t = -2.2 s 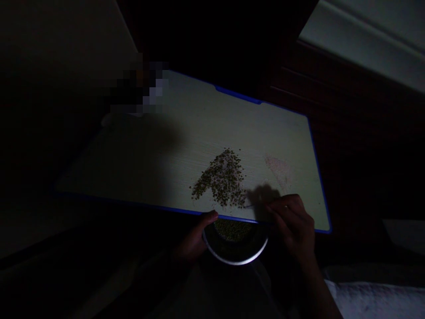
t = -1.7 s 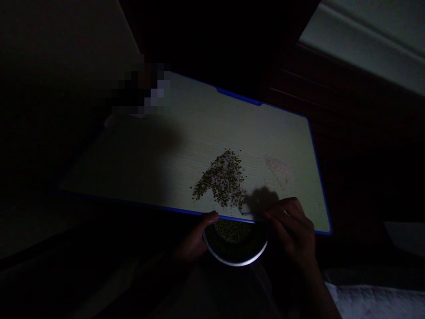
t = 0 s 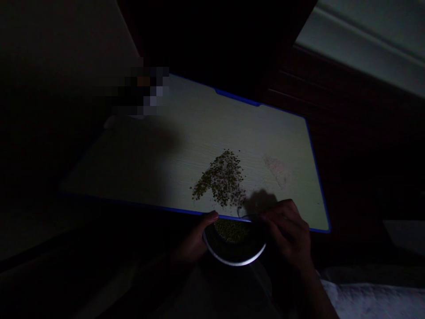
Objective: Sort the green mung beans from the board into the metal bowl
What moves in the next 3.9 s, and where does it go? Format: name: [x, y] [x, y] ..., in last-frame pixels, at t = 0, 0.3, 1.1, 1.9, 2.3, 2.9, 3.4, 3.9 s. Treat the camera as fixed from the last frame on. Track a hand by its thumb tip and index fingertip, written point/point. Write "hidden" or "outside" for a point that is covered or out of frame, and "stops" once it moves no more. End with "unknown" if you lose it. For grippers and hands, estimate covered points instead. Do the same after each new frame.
small metal spoon: [252, 214] [262, 199] [262, 207] [259, 212] [256, 210] [255, 215] [258, 207] [258, 210]
right hand: [266, 220]/[259, 216] [272, 207]/[268, 203] [276, 216]/[272, 213] [272, 219]/[266, 216] [268, 216]/[261, 213] [269, 220]/[262, 216] [272, 215]/[266, 211] [272, 217]/[265, 213]

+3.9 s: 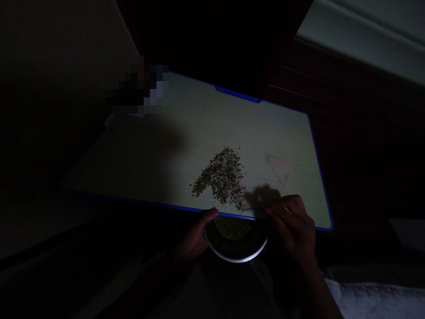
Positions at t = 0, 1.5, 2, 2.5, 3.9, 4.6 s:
small metal spoon: [257, 207] [255, 205] [257, 210] [258, 214] [256, 213] [249, 210]
right hand: [271, 214]/[264, 209] [269, 212]/[261, 208] [273, 217]/[265, 212] [276, 219]/[267, 215] [272, 218]/[263, 214] [262, 218]/[257, 213]

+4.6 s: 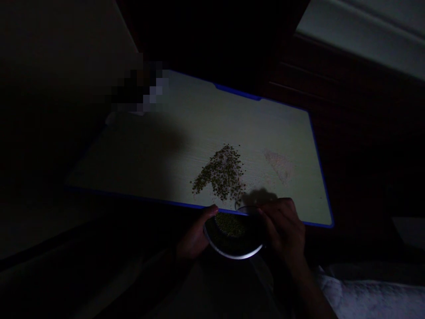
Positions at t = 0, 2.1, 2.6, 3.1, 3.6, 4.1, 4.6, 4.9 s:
small metal spoon: [249, 206] [281, 160] [282, 173] [252, 145] [244, 138] [250, 158] [255, 181] [270, 178]
round metal bowl: [234, 232] [228, 223] [220, 217] [223, 222] [225, 224] [226, 225] [234, 229] [236, 229]
left hand: [219, 207]/[225, 201] [210, 203]/[215, 198] [205, 206]/[206, 195] [209, 204]/[209, 196] [206, 208]/[210, 200] [211, 207]/[213, 198] [218, 208]/[222, 201] [218, 209]/[221, 200]
right hand: [263, 214]/[257, 210] [284, 166]/[287, 156] [291, 181]/[285, 174] [262, 148]/[256, 141] [247, 140]/[244, 138] [255, 162]/[247, 158] [262, 188]/[253, 181] [281, 189]/[276, 180]

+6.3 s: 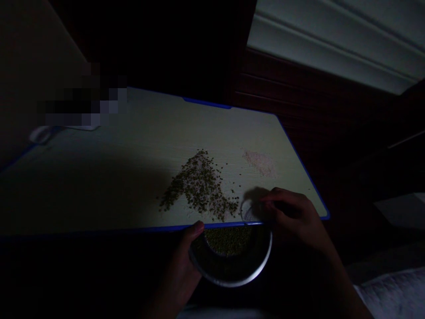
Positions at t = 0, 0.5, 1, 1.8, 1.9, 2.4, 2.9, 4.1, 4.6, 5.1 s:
small metal spoon: [254, 205] [250, 163] [251, 177] [249, 180] [251, 185] [256, 203] [254, 206] [252, 198] stops
right hand: [265, 209]/[259, 205] [264, 168]/[258, 163] [263, 182]/[255, 178] [259, 180]/[250, 178] [261, 185]/[252, 185] [268, 204]/[258, 204] [268, 207]/[260, 207] [268, 205]/[260, 200] stops

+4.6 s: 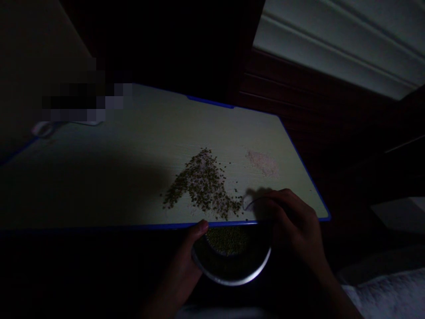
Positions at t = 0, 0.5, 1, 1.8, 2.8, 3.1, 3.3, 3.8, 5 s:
small metal spoon: [256, 198] [255, 196] [256, 201] [250, 206] [250, 211] [254, 216] [251, 204] [247, 187] [258, 206]
right hand: [271, 205]/[263, 201] [272, 203]/[263, 198] [272, 207]/[264, 204] [264, 210]/[256, 207] [266, 214]/[257, 213] [270, 217]/[262, 216] [268, 211]/[260, 206] [264, 194]/[254, 188] [275, 208]/[268, 207]

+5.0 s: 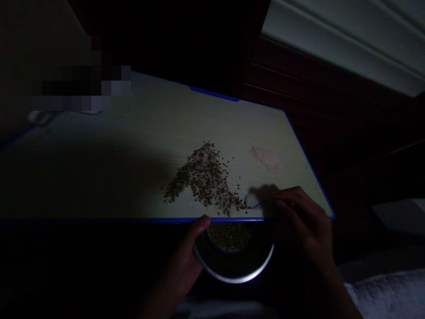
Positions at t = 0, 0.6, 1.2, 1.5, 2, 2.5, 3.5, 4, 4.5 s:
small metal spoon: [261, 202] [260, 204] [258, 189] [258, 201] [261, 195] [260, 205] [259, 207] [257, 209] [254, 177]
right hand: [279, 205]/[272, 203] [276, 208]/[268, 206] [277, 201]/[269, 192] [276, 204]/[267, 201] [280, 206]/[271, 200] [279, 207]/[269, 206] [276, 209]/[267, 208] [274, 213]/[266, 210] [274, 185]/[265, 176]

